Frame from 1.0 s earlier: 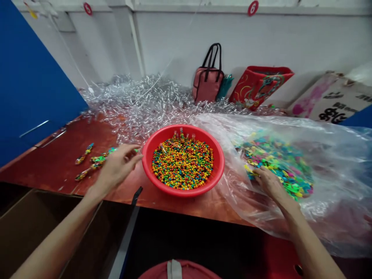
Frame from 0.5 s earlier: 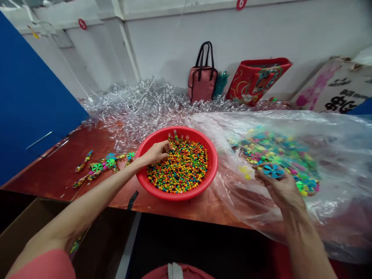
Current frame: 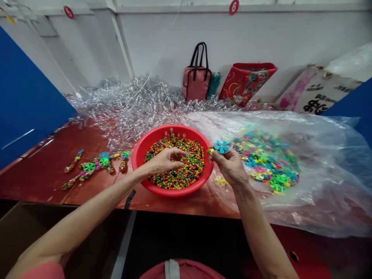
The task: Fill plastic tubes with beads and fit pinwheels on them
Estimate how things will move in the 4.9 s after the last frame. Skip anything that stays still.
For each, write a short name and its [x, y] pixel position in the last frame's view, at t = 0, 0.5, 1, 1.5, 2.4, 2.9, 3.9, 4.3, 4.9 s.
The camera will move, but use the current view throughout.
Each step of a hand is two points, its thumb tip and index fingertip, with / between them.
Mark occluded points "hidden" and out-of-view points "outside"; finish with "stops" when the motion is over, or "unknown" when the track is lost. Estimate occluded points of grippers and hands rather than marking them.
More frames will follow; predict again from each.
blue pinwheel with yellow cap: [221, 146] [219, 147] [201, 152] [194, 151] [190, 161] [171, 172] hidden hidden hidden
clear plastic bead tube: [181, 158] [195, 156] [187, 168] [181, 165] [173, 173] [160, 189] hidden hidden hidden
yellow pinwheel with yellow cap: [220, 181] [220, 181] [220, 181] [220, 181] [220, 181] [220, 181] [238, 155] [193, 147] [195, 158]
clear plastic bead tube: hidden hidden hidden hidden hidden hidden [183, 137] [184, 164] [177, 167]
left hand: [183, 165]/[188, 158] [193, 163]/[196, 161] [191, 173]/[195, 172] [188, 168]/[188, 169] [180, 177]/[179, 175] [166, 192]/[166, 187] [189, 134]/[188, 136] [190, 170]/[192, 175] [184, 171]/[183, 170]
right hand: [211, 152]/[211, 150] [209, 152]/[210, 150] [192, 162]/[193, 160] [187, 159]/[189, 160] [180, 168]/[185, 173] [178, 184]/[174, 178] [229, 160]/[225, 156] [191, 155]/[184, 155] [185, 166]/[184, 163]

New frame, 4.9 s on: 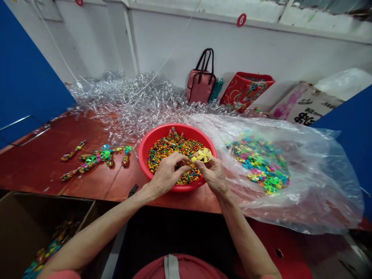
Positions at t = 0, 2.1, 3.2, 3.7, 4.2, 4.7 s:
yellow pinwheel with yellow cap: [204, 155] hidden [105, 153] stops
yellow pinwheel with blue cap: hidden hidden [245, 169] [242, 160] [218, 156] [218, 161]
clear plastic bead tube: hidden hidden [184, 131] [203, 154] [206, 172] [197, 168]
right hand: [194, 161]/[192, 159] [242, 158]/[241, 160] [245, 165]/[246, 171] [239, 162]/[239, 165] [216, 158]/[212, 157] [211, 160]/[205, 164]

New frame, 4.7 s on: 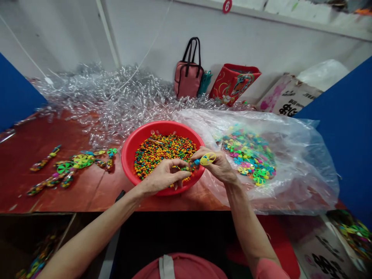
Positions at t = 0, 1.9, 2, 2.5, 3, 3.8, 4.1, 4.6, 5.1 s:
yellow pinwheel with blue cap: [208, 159] hidden [97, 151] stops
pink pinwheel with green cap: hidden hidden hidden [226, 156] [191, 138] [207, 138] [190, 143] [182, 144] [186, 149]
clear plastic bead tube: hidden hidden hidden [163, 137] [175, 153] [186, 148] [179, 161] [172, 158] [175, 166]
left hand: [192, 173]/[192, 170] [124, 147]/[123, 142] [146, 148]/[147, 141] [163, 147]/[161, 149] [177, 163]/[179, 160] [189, 157]/[190, 154] [185, 167]/[181, 169] [185, 166]/[181, 162] [186, 168]/[184, 170]

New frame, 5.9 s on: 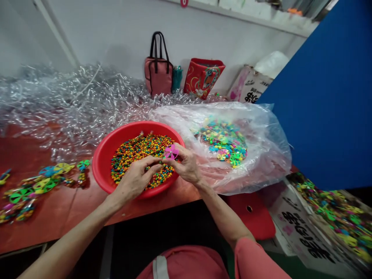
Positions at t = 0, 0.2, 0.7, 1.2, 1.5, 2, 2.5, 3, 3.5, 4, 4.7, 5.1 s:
pink pinwheel with green cap: [171, 153] [145, 149] [111, 171] [63, 201] [22, 227] stops
clear plastic bead tube: [156, 164] [129, 164] [100, 176] [64, 191] [39, 202] stops
blue pinwheel with yellow cap: hidden hidden hidden [205, 137] [182, 133] [174, 145] [172, 147] [163, 145] [164, 146] [166, 148] [66, 149] [66, 149]
clear plastic bead tube: hidden hidden hidden [144, 136] [160, 152] [166, 162] [163, 160] [154, 157] [157, 165] [156, 164] [50, 162] [50, 162]
pink pinwheel with blue cap: hidden hidden hidden hidden hidden hidden hidden hidden hidden hidden [213, 149] [213, 157]
left hand: [163, 166]/[166, 165] [141, 165]/[141, 162] [107, 152]/[106, 146] [146, 137]/[146, 138] [159, 154]/[164, 147] [166, 168]/[172, 167] [167, 166]/[166, 164] [168, 164]/[161, 161] [167, 169]/[167, 171] [160, 166]/[162, 168] [124, 145]/[124, 140] [142, 146]/[143, 145]
right hand: [161, 160]/[164, 161] [185, 153]/[183, 150] [209, 144]/[212, 149] [204, 138]/[204, 137] [176, 136]/[178, 134] [163, 154]/[165, 148] [159, 159]/[159, 151] [159, 156]/[159, 142] [161, 159]/[161, 144] [156, 158]/[160, 147] [211, 151]/[211, 150] [215, 156]/[214, 158]

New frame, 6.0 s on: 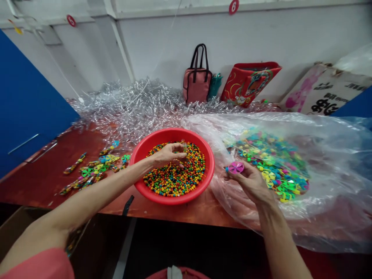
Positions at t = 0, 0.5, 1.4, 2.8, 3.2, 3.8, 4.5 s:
pink pinwheel with blue cap: [235, 167] [211, 150] [191, 152] [136, 165] [106, 161] stops
clear plastic bead tube: [183, 147] [184, 162] [177, 167] [112, 188] hidden hidden hidden
blue pinwheel with yellow cap: hidden hidden hidden hidden hidden [251, 164] [228, 159]
clear plastic bead tube: hidden hidden hidden hidden hidden [179, 141] [190, 154]
left hand: [189, 156]/[187, 153] [183, 168]/[183, 169] [183, 175]/[179, 169] [127, 191]/[126, 186] [147, 152]/[148, 147] [180, 143]/[180, 143] [196, 159]/[195, 155]
right hand: [227, 170]/[228, 170] [203, 156]/[204, 155] [181, 161]/[183, 161] [142, 189]/[141, 183] unknown

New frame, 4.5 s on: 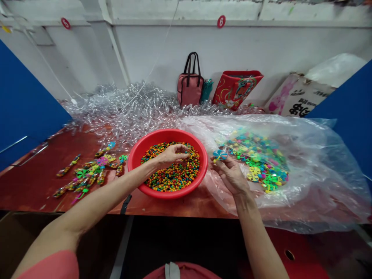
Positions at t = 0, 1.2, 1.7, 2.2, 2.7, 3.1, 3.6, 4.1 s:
blue pinwheel with yellow cap: [220, 155] [190, 149] [191, 160] [196, 171] [135, 187] [28, 254] hidden hidden
clear plastic bead tube: [186, 152] [180, 163] [178, 177] [180, 183] [124, 207] hidden hidden hidden
bead-filled tube with blue pinwheel: [69, 166] [69, 166] [69, 166] [69, 166] [69, 166] [69, 166] [71, 164] [63, 188]
bead-filled tube with green pinwheel: [71, 182] [71, 182] [71, 182] [71, 182] [71, 182] [71, 182] [69, 196] hidden
left hand: [191, 157]/[190, 153] [185, 170]/[184, 168] [187, 182]/[185, 184] [189, 190]/[184, 188] [133, 211]/[137, 206] [29, 241]/[33, 228] [89, 162]/[88, 155] [68, 199]/[74, 189]
right hand: [215, 160]/[214, 157] [184, 157]/[184, 157] [183, 168]/[184, 170] [188, 177]/[189, 176] [127, 201]/[128, 202] [92, 189]/[95, 179] [86, 191]/[89, 182] [80, 212]/[78, 209]

